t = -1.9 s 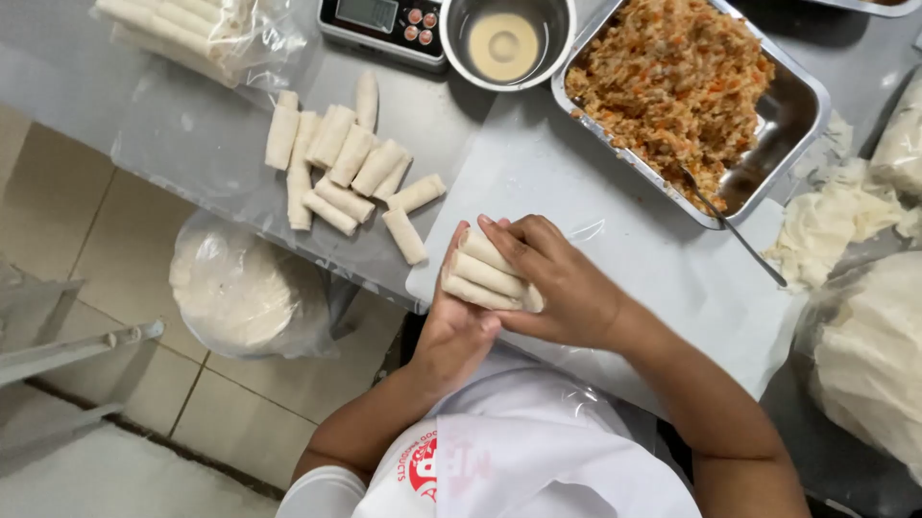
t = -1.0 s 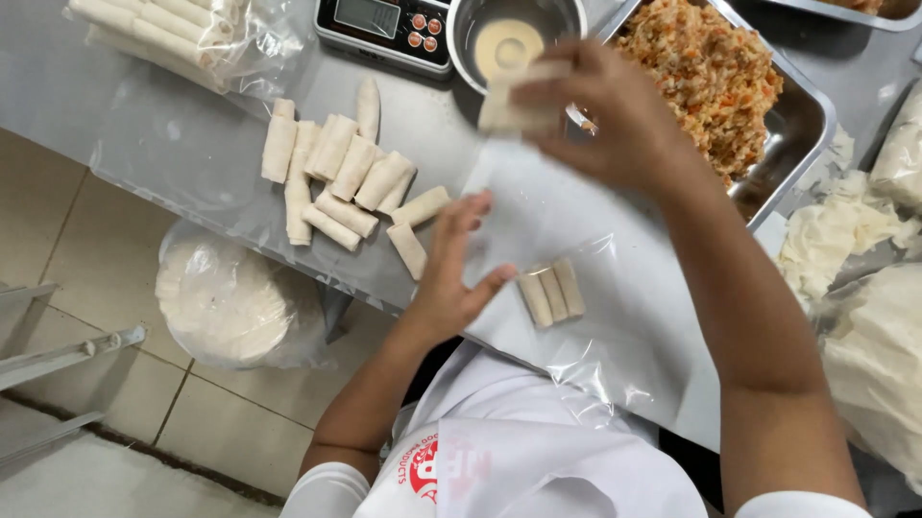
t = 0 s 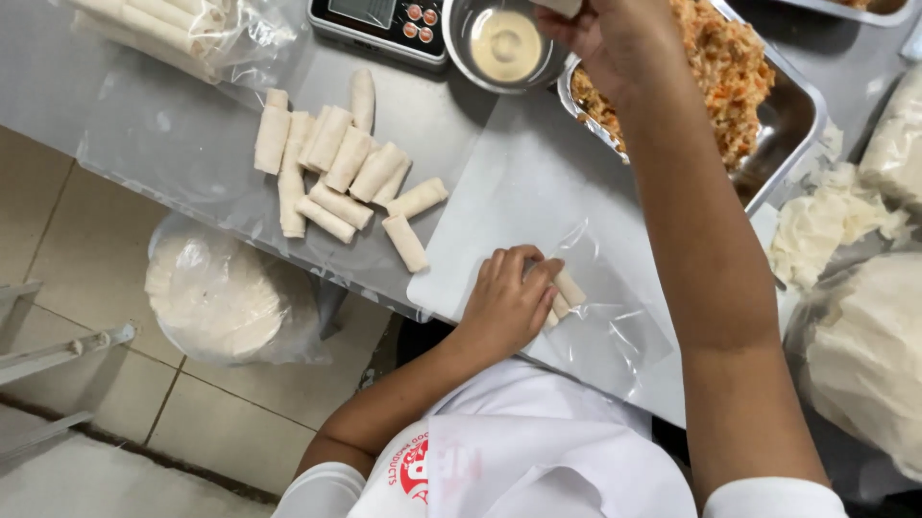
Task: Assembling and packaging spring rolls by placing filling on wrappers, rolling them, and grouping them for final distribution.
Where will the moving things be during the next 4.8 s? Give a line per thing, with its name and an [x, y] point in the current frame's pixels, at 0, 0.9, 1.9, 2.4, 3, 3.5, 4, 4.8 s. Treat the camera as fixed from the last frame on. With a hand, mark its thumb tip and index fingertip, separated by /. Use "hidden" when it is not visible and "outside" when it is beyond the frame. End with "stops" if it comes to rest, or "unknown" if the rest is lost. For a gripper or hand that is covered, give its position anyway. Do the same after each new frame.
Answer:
bunch of three spring rolls: hidden [714, 422] [649, 311] [634, 304] [633, 301] [633, 301] [596, 263] [621, 260]
clear plastic bag with spring rolls: [588, 305] [621, 315] [628, 308] [599, 294] [579, 289] [581, 287] [583, 295] [604, 317]
left hand: [551, 290]/[557, 264] [641, 383]/[646, 386] [663, 390]/[662, 398] [649, 384]/[664, 383] [699, 339]/[703, 331] [694, 344]/[691, 348] [688, 352]/[677, 358] [612, 312]/[616, 242]

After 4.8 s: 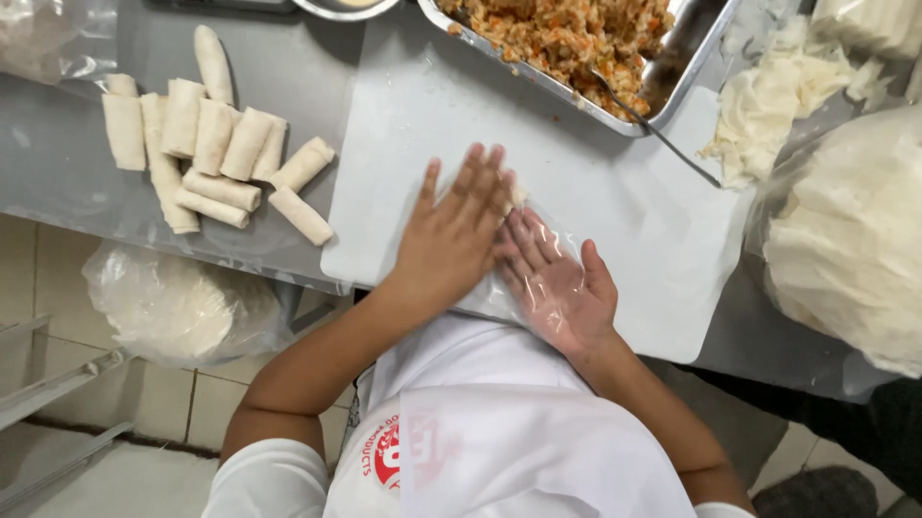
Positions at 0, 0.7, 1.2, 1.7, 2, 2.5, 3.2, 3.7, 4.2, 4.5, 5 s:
bunch of three spring rolls: [514, 194] [472, 197] hidden hidden hidden hidden hidden hidden hidden hidden hidden
clear plastic bag with spring rolls: [521, 259] [487, 238] [356, 77] outside stops
handful of spring rolls: [256, 147] [256, 147] [256, 147] [256, 147] [256, 147] [256, 147] [265, 147] [275, 142] [283, 133] [236, 106] outside
left hand: [522, 253]/[512, 175] [502, 299]/[508, 267] unknown
right hand: [592, 245]/[530, 215] [603, 260]/[564, 226] [645, 275]/[604, 250] [590, 250]/[563, 228] [554, 240]/[531, 224] [550, 233]/[531, 218] [562, 227]/[542, 209] [561, 222]/[541, 203] [560, 224]/[540, 206] [566, 221]/[544, 202] [567, 219]/[543, 203]

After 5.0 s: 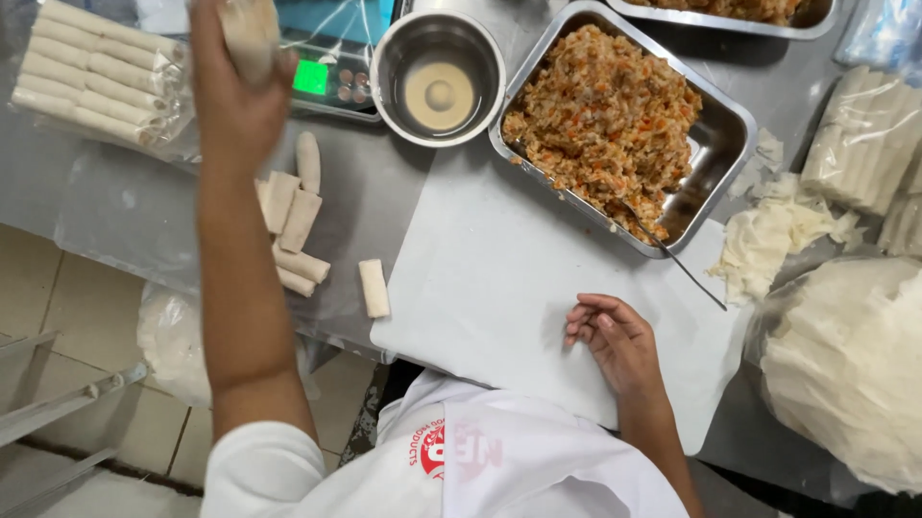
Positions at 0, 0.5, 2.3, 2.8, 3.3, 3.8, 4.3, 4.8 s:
handful of spring rolls: [251, 36] outside hidden hidden hidden hidden hidden hidden
spring roll: [294, 281] [294, 281] [294, 281] [294, 281] [294, 281] [294, 286] [324, 254] [348, 277]
spring roll: [303, 265] [303, 265] [303, 265] [303, 265] [303, 265] [303, 265] [310, 241] [313, 251]
left hand: [299, 49]/[247, 5] [331, 30]/outside unknown

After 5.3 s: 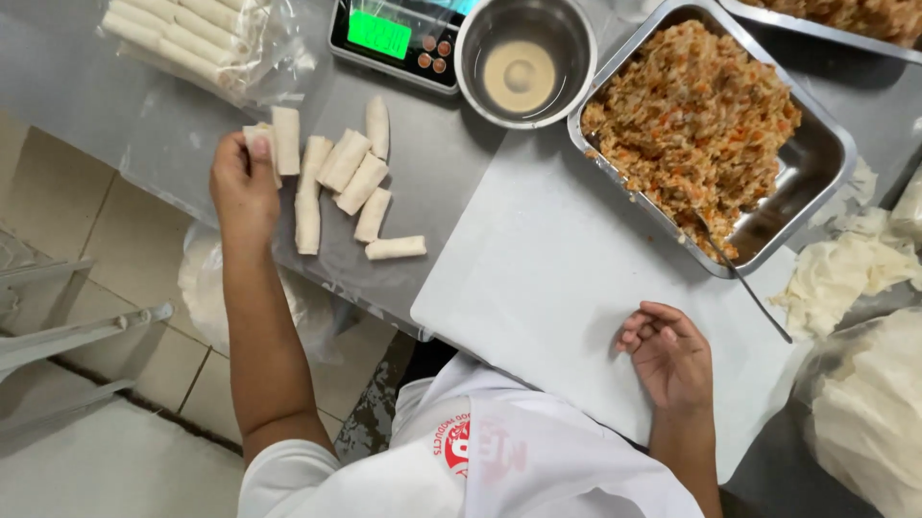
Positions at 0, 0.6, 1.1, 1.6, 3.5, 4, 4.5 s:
spring roll: [262, 150] [492, 275] [580, 329] [580, 340] hidden hidden hidden
spring roll: [307, 226] [307, 226] [307, 226] [274, 225] hidden hidden hidden
left hand: [257, 141]/[257, 142] [471, 268]/[464, 258] [411, 223]/[395, 194] [266, 220]/[275, 212] unknown
right hand: [666, 334]/[647, 305] [572, 341]/[561, 299] [562, 327]/[563, 343] [545, 334]/[563, 353] [586, 321]/[567, 301] stops

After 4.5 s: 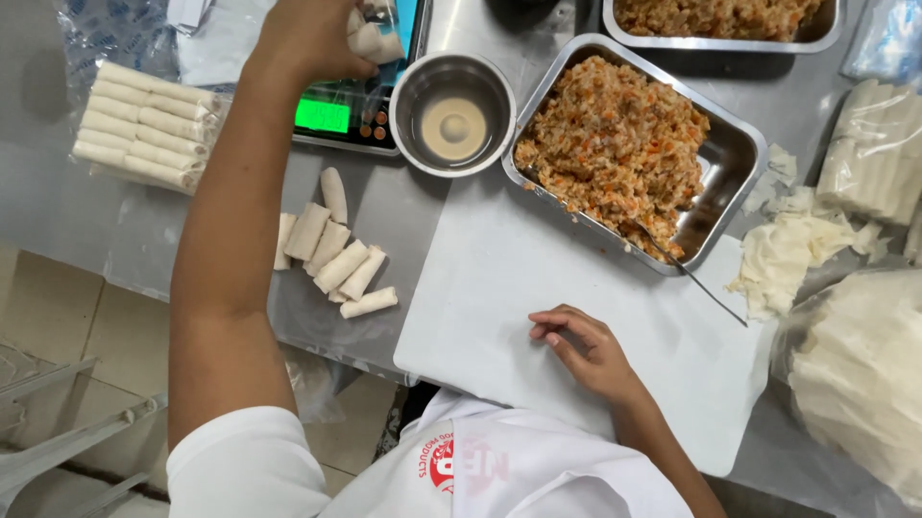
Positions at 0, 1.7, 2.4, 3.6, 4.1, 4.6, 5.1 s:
clear plastic bag with spring rolls: hidden [298, 133] [566, 387] [573, 371] stops
handful of spring rolls: [375, 40] [747, 383] [757, 402] [771, 376] [781, 386] stops
bunch of three spring rolls: hidden hidden hidden [608, 352] [582, 346] [588, 371] [591, 379]
left hand: [368, 73]/[357, 18] [262, 85]/[266, 91] [575, 473]/[587, 444] [621, 362]/[620, 366] [580, 335]/[606, 325] [587, 391]/[603, 364] [601, 386]/[617, 360]
right hand: [551, 335]/[532, 321] [747, 397]/[769, 386] [775, 427]/[795, 438] [748, 389]/[753, 376] [640, 385]/[663, 347] [614, 404]/[630, 369] [673, 430]/[704, 389]

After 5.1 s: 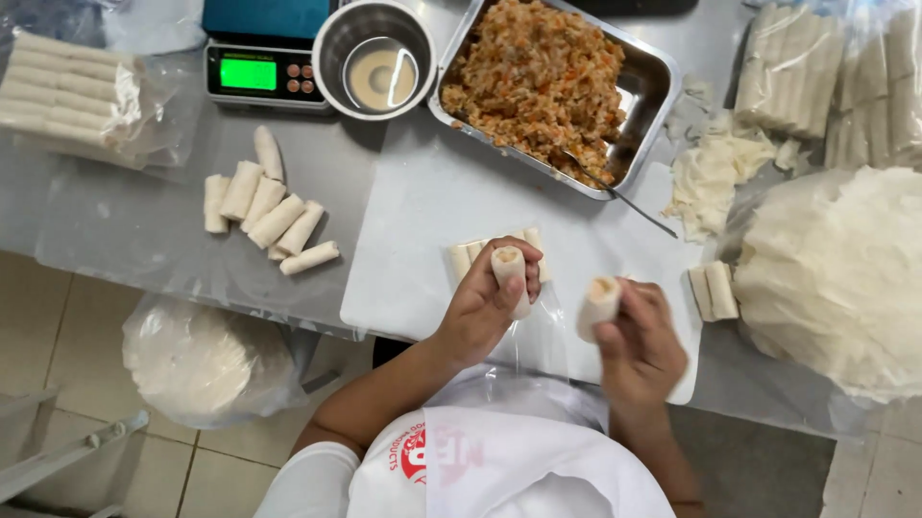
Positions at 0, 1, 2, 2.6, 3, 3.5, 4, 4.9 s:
clear plastic bag with spring rolls: [511, 288] [511, 288] [511, 288] [514, 260] [499, 262] [500, 265] [506, 266] [500, 261]
bunch of three spring rolls: [510, 276] [527, 272] [537, 282] [615, 270] [658, 309] [655, 348] [591, 329] [496, 285]
left hand: [518, 278]/[536, 257] [533, 273]/[541, 261] [513, 300]/[517, 226] [517, 270]/[495, 216] [540, 324]/[547, 318] [548, 330]/[550, 329] [549, 328]/[543, 332] [550, 350]/[552, 343]
right hand: [603, 328]/[629, 285] [605, 306]/[622, 270] [522, 311]/[567, 240] [606, 288]/[636, 251] [664, 327]/[669, 294] [653, 371]/[665, 332] [584, 353]/[593, 316] [513, 295]/[517, 265]

